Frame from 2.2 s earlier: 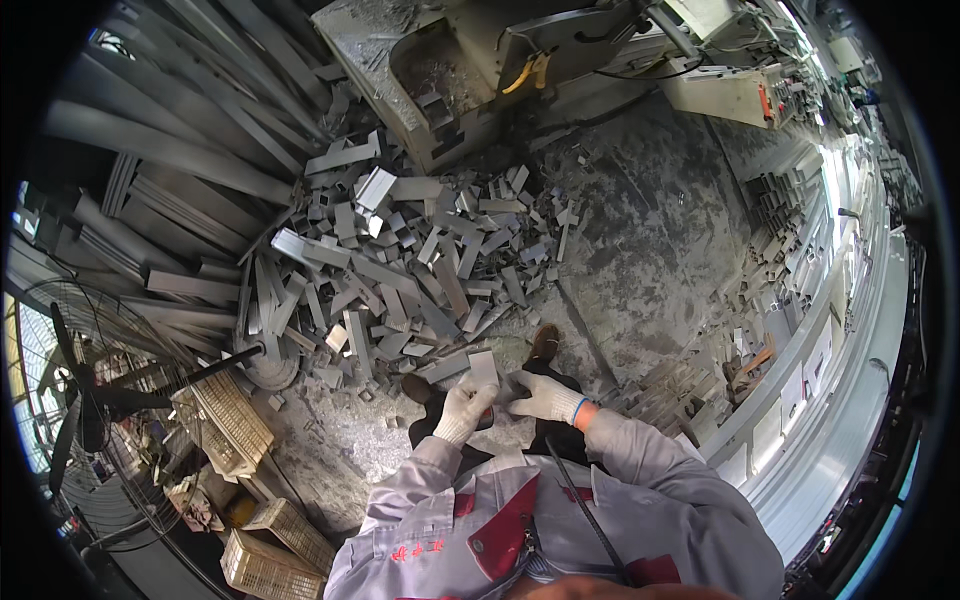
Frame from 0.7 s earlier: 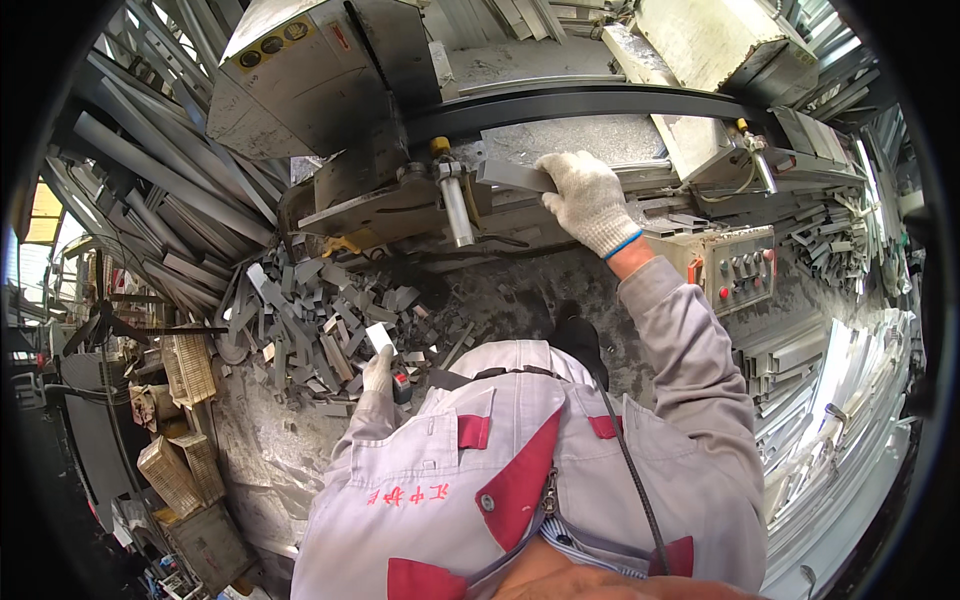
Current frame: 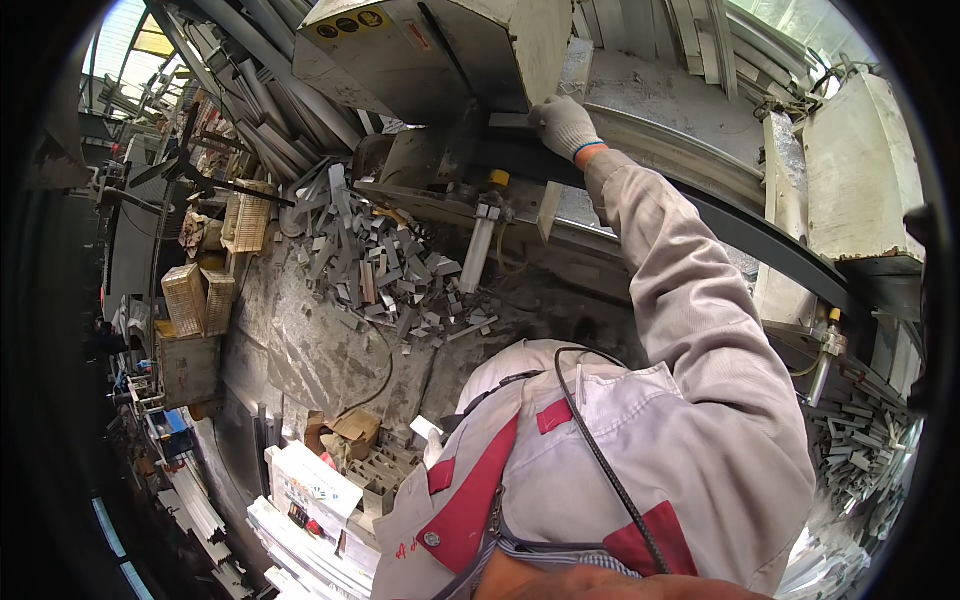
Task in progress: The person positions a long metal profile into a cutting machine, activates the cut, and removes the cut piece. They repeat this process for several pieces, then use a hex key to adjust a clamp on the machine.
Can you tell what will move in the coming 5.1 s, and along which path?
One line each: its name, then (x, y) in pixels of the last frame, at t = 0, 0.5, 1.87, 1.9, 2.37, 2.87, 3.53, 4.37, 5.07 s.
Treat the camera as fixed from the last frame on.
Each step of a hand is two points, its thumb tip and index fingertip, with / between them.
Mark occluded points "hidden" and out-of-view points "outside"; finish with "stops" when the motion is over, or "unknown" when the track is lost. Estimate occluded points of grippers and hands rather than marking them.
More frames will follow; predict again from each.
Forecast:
long dark gray metal profile: (693, 206) (693, 206) (668, 202) (667, 201) (661, 201) (673, 210) (738, 230) (750, 237) (727, 251)
short silver square tube offcut: (426, 429) (416, 412) (682, 273) (681, 271) (675, 239) (762, 216) (861, 310) (859, 283) (839, 276)
corded switch with red button: hidden hidden (560, 216) (559, 217) (555, 232) (540, 230) (675, 256) hidden hidden
left hand: (430, 426)/(439, 430) (422, 412)/(431, 417) (546, 171)/(540, 191) (543, 170)/(537, 191) (536, 175)/(535, 204) (534, 173)/(537, 198) (679, 207)/(690, 238) (721, 243)/(729, 204) (717, 248)/(731, 209)
right hand: (543, 125)/(532, 120) (537, 127)/(548, 111) (672, 272)/(677, 256) (671, 272)/(676, 256) (662, 250)/(665, 227) (746, 223)/(759, 206) (858, 319)/(867, 302) (862, 295)/(867, 277) (844, 292)/(848, 279)

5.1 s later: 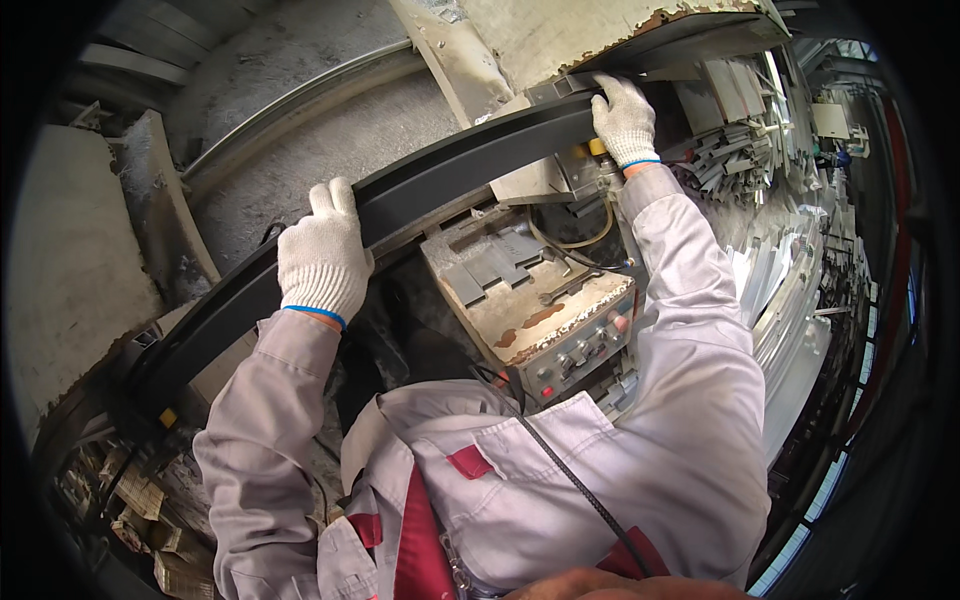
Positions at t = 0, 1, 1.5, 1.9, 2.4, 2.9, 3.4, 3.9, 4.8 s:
long dark gray metal profile: (402, 189) (330, 245) (310, 256) (315, 256) (316, 267) (323, 257) (328, 257) (334, 249) (359, 232)
corded switch with red button: hidden (316, 363) (252, 379) (246, 375) (248, 379) (250, 378) (247, 379) (252, 378) (233, 390)
left hand: (359, 252)/(336, 191) (294, 310)/(286, 311) (194, 352)/(222, 347) (194, 344)/(222, 345) (205, 343)/(229, 335) (215, 336)/(233, 331) (216, 338)/(231, 333) (216, 338)/(233, 332) (187, 357)/(217, 346)
right hand: (597, 97)/(593, 78) (521, 142)/(496, 96) (541, 130)/(521, 93) (544, 134)/(524, 93) (547, 137)/(527, 90) (564, 134)/(539, 93) (566, 135)/(541, 94) (566, 136)/(541, 95) (521, 150)/(502, 112)

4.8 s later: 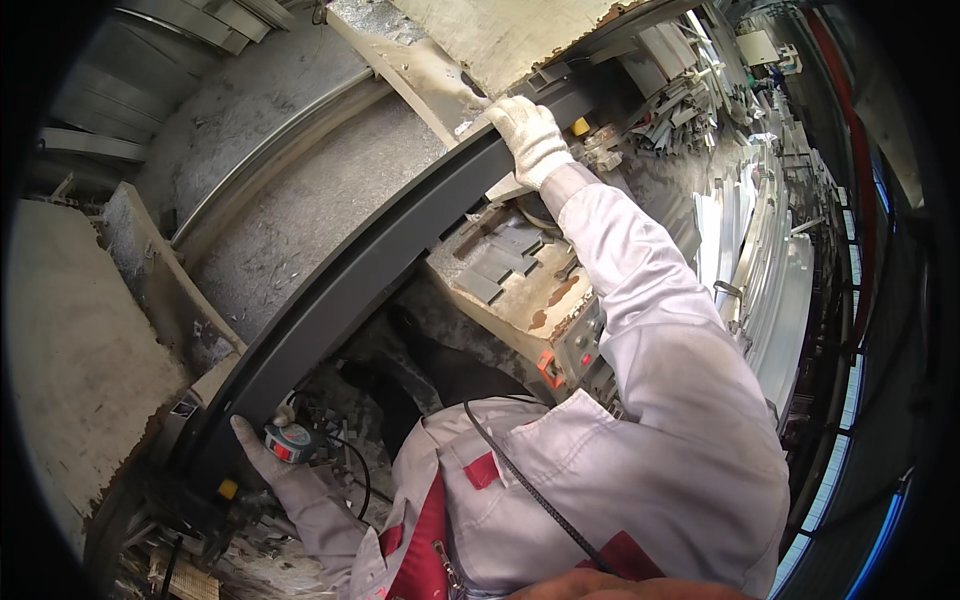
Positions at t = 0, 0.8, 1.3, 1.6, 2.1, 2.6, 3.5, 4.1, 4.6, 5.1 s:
long dark gray metal profile: (375, 255) (373, 260) (379, 264) (386, 261) (396, 249) (390, 251) (378, 234) stops
corded switch with red button: (288, 441) (290, 447) (289, 451) (287, 453) (288, 460) (288, 459) (408, 467) (405, 456) (388, 462) (391, 453)
left hand: (231, 419)/(259, 400) (230, 424)/(266, 416) (231, 432)/(273, 427) (230, 435)/(275, 440) (230, 443)/(269, 435) (230, 443)/(260, 419) (373, 422)/(383, 410) (374, 408)/(381, 400) (353, 417)/(365, 409) (358, 407)/(369, 403)
right hand: (511, 145)/(489, 115) (505, 171)/(491, 113) (516, 170)/(496, 116) (548, 155)/(527, 123) (587, 103)/(562, 77) (585, 103)/(562, 73) (594, 198)/(593, 189) (591, 189)/(595, 173) (591, 194)/(595, 175) (572, 122)/(574, 125)

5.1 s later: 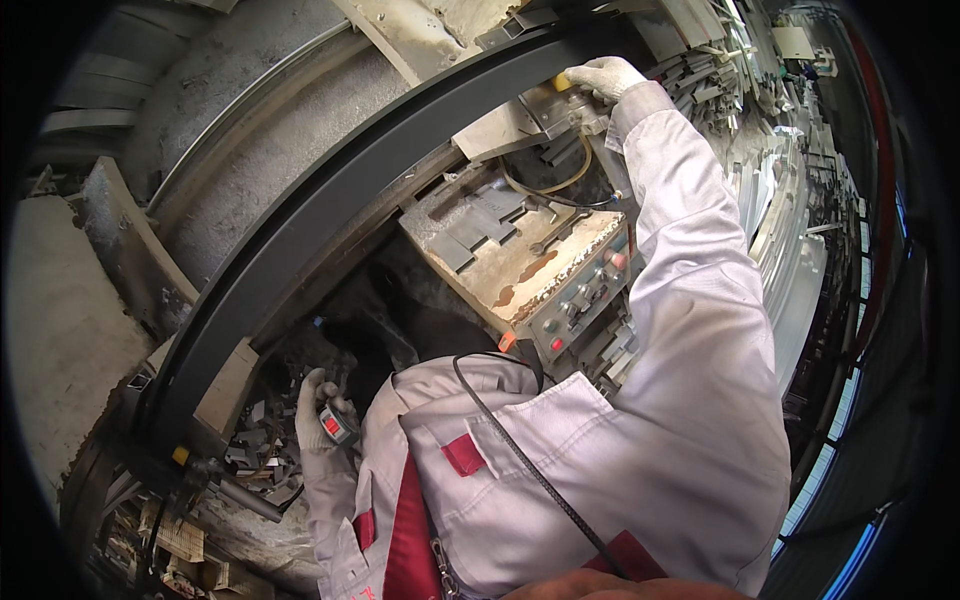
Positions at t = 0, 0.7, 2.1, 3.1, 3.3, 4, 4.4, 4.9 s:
long dark gray metal profile: (318, 210) (318, 210) (335, 202) (315, 257) (289, 265) (265, 265) (258, 275) (306, 266)
corded switch with red button: (338, 426) (339, 418) (322, 405) (233, 408) (268, 410) (250, 381) (251, 392) (241, 404)
left hand: (307, 378)/(320, 373) (312, 371)/(323, 368) (298, 360)/(282, 349) (238, 379)/(218, 398) (209, 390)/(229, 390) (188, 371)/(222, 374) (187, 374)/(223, 374) (181, 379)/(214, 380)
right hand: (561, 78)/(566, 82) (556, 80)/(565, 82) (611, 62)/(608, 33) (579, 15)/(570, 24) (576, 14)/(568, 25) (574, 27)/(577, 19) (586, 82)/(575, 41) (380, 175)/(332, 126)

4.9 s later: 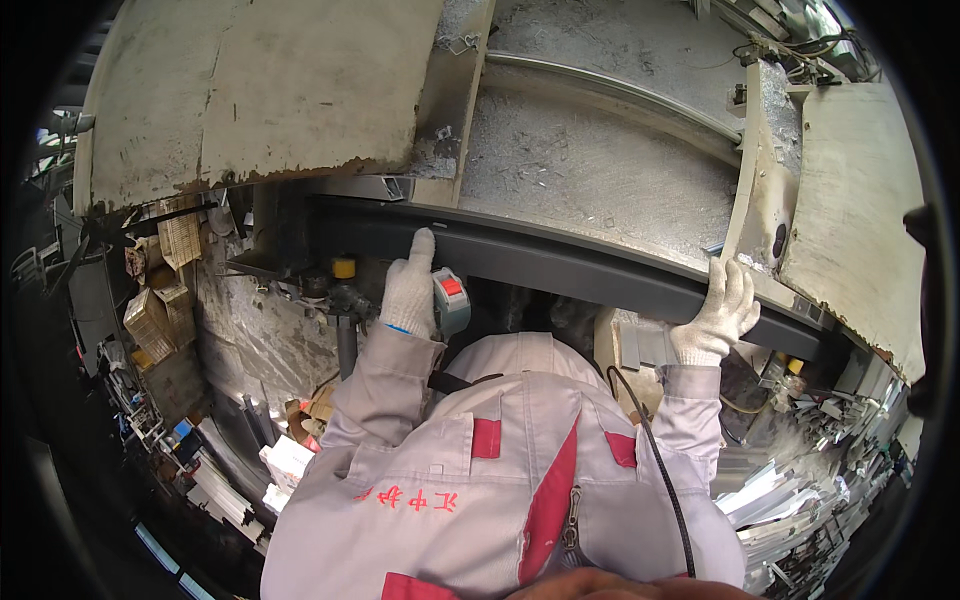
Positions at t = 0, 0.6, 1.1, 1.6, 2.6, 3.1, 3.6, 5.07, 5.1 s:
long dark gray metal profile: (578, 267) (623, 280) (624, 281) (597, 275) (552, 248) (626, 261) (641, 258) (598, 267) (598, 267)
corded switch with red button: (449, 300) (418, 292) (426, 291) (436, 296) (457, 292) (466, 386) (515, 381) (468, 266) (466, 265)
left hand: (423, 226)/(441, 255) (399, 222)/(430, 254) (401, 219)/(435, 253) (411, 222)/(442, 257) (435, 223)/(448, 245) (489, 332)/(506, 355) (535, 355)/(541, 346) (537, 277)/(544, 227) (537, 277)/(544, 227)
right hand: (692, 302)/(718, 257) (674, 311)/(698, 259) (676, 307)/(698, 257) (691, 306)/(709, 259) (713, 300)/(714, 250) (697, 301)/(714, 252) (696, 294)/(710, 241) (714, 301)/(716, 262) (715, 301)/(716, 262)

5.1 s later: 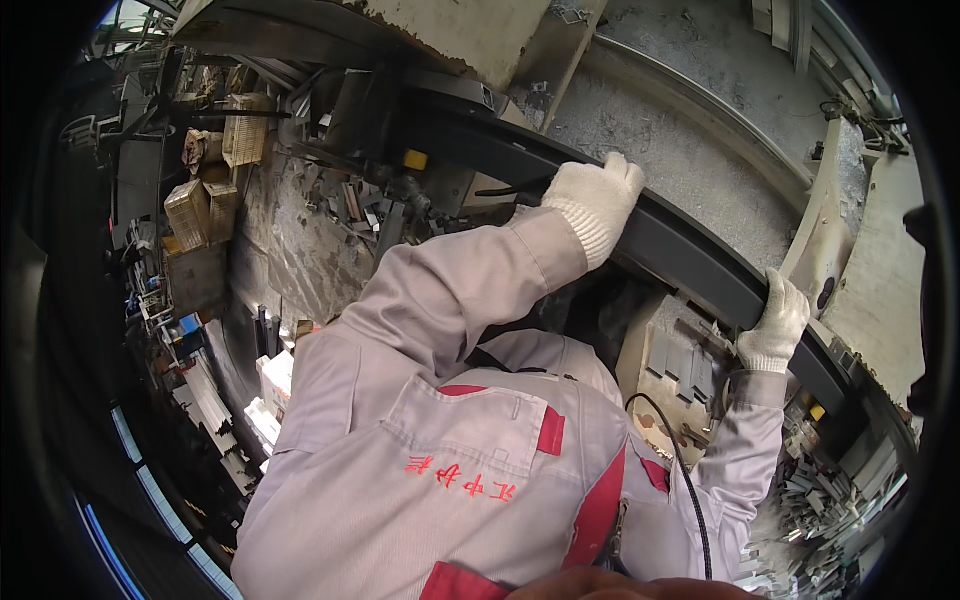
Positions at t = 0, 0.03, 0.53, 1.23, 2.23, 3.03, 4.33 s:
long dark gray metal profile: (660, 237) (661, 237) (667, 244) (572, 184) (581, 185) (565, 186) (549, 179)
corded switch with red button: (537, 195) (536, 194) (541, 197) (589, 234) (614, 237) (581, 240) hidden
left hand: (601, 226)/(620, 179) (601, 226)/(620, 179) (608, 212)/(622, 183) (639, 245)/(635, 224) (656, 255)/(663, 238) (654, 241)/(617, 209) (583, 259)/(584, 236)
right hand: (759, 313)/(771, 270) (760, 314)/(771, 270) (755, 322)/(773, 269) (492, 108)/(507, 93) (522, 116)/(512, 111) (497, 100)/(504, 85) (496, 98)/(500, 87)

